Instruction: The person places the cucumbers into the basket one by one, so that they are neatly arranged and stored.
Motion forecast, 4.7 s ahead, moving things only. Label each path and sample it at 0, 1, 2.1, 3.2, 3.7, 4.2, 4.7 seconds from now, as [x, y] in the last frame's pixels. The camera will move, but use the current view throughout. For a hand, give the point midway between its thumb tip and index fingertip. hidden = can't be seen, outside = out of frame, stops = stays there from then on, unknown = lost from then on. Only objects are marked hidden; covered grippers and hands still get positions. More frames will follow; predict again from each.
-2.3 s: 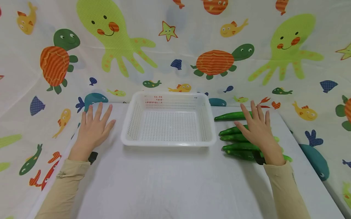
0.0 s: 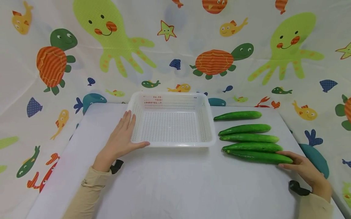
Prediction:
dark green cucumber: [259, 157] [263, 156] [248, 123] [184, 99] [173, 100] [169, 103] [169, 109]
right hand: [276, 159] [285, 157] [272, 124] [201, 94] [186, 96] [181, 99] [182, 105]

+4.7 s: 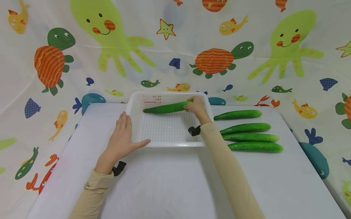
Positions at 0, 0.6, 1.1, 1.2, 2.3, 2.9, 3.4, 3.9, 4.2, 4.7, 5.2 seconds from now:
slender green cucumber: [253, 147] [253, 147] [253, 147] [253, 147] [253, 147] [253, 147] [253, 147] [254, 148] [256, 147] [258, 139] [257, 125]
right hand: [182, 104] [182, 108] [184, 101] [187, 98] [274, 117] unknown

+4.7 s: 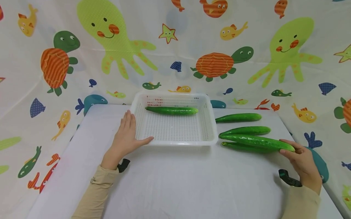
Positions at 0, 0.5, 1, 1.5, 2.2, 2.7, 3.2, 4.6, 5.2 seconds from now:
slender green cucumber: [257, 142] [256, 128] [243, 110] [217, 96] [177, 102] [172, 108] [171, 114] [170, 117] [170, 117]
right hand: [279, 145] [279, 133] [265, 115] [238, 97] [193, 97] [184, 105] [185, 106] [199, 101] [235, 104]

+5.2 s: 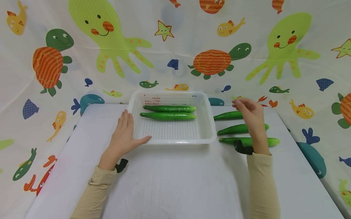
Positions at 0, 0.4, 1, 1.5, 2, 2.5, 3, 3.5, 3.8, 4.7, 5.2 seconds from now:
light green cucumber: [248, 142] [248, 142] [248, 142] [249, 143] [250, 143] [250, 142] [253, 135] [250, 124] [239, 119] [185, 116] [172, 117]
right hand: [233, 101] [264, 109] [276, 129] [267, 141] [266, 143] [267, 145] [275, 140] [272, 128] [262, 123] [207, 115] [186, 114]

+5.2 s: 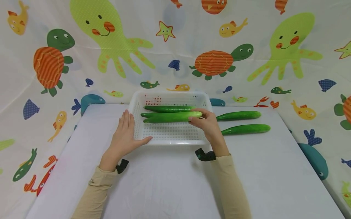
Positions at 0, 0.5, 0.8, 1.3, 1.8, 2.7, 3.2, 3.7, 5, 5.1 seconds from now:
light green cucumber: [173, 117] [172, 119] [170, 122] stops
right hand: [187, 114] [187, 116] [188, 118] [184, 121] [188, 116] [252, 106] [269, 117] [261, 128] [261, 137] [263, 137]

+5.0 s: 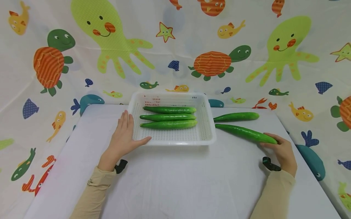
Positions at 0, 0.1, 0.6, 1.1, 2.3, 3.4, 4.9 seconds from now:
slightly curved green cucumber: [246, 133] [247, 132] [251, 130] [259, 121] [214, 107] [179, 125] [167, 131]
right hand: [259, 138] [261, 138] [268, 133] [278, 124] [233, 108] [189, 123] [186, 133]

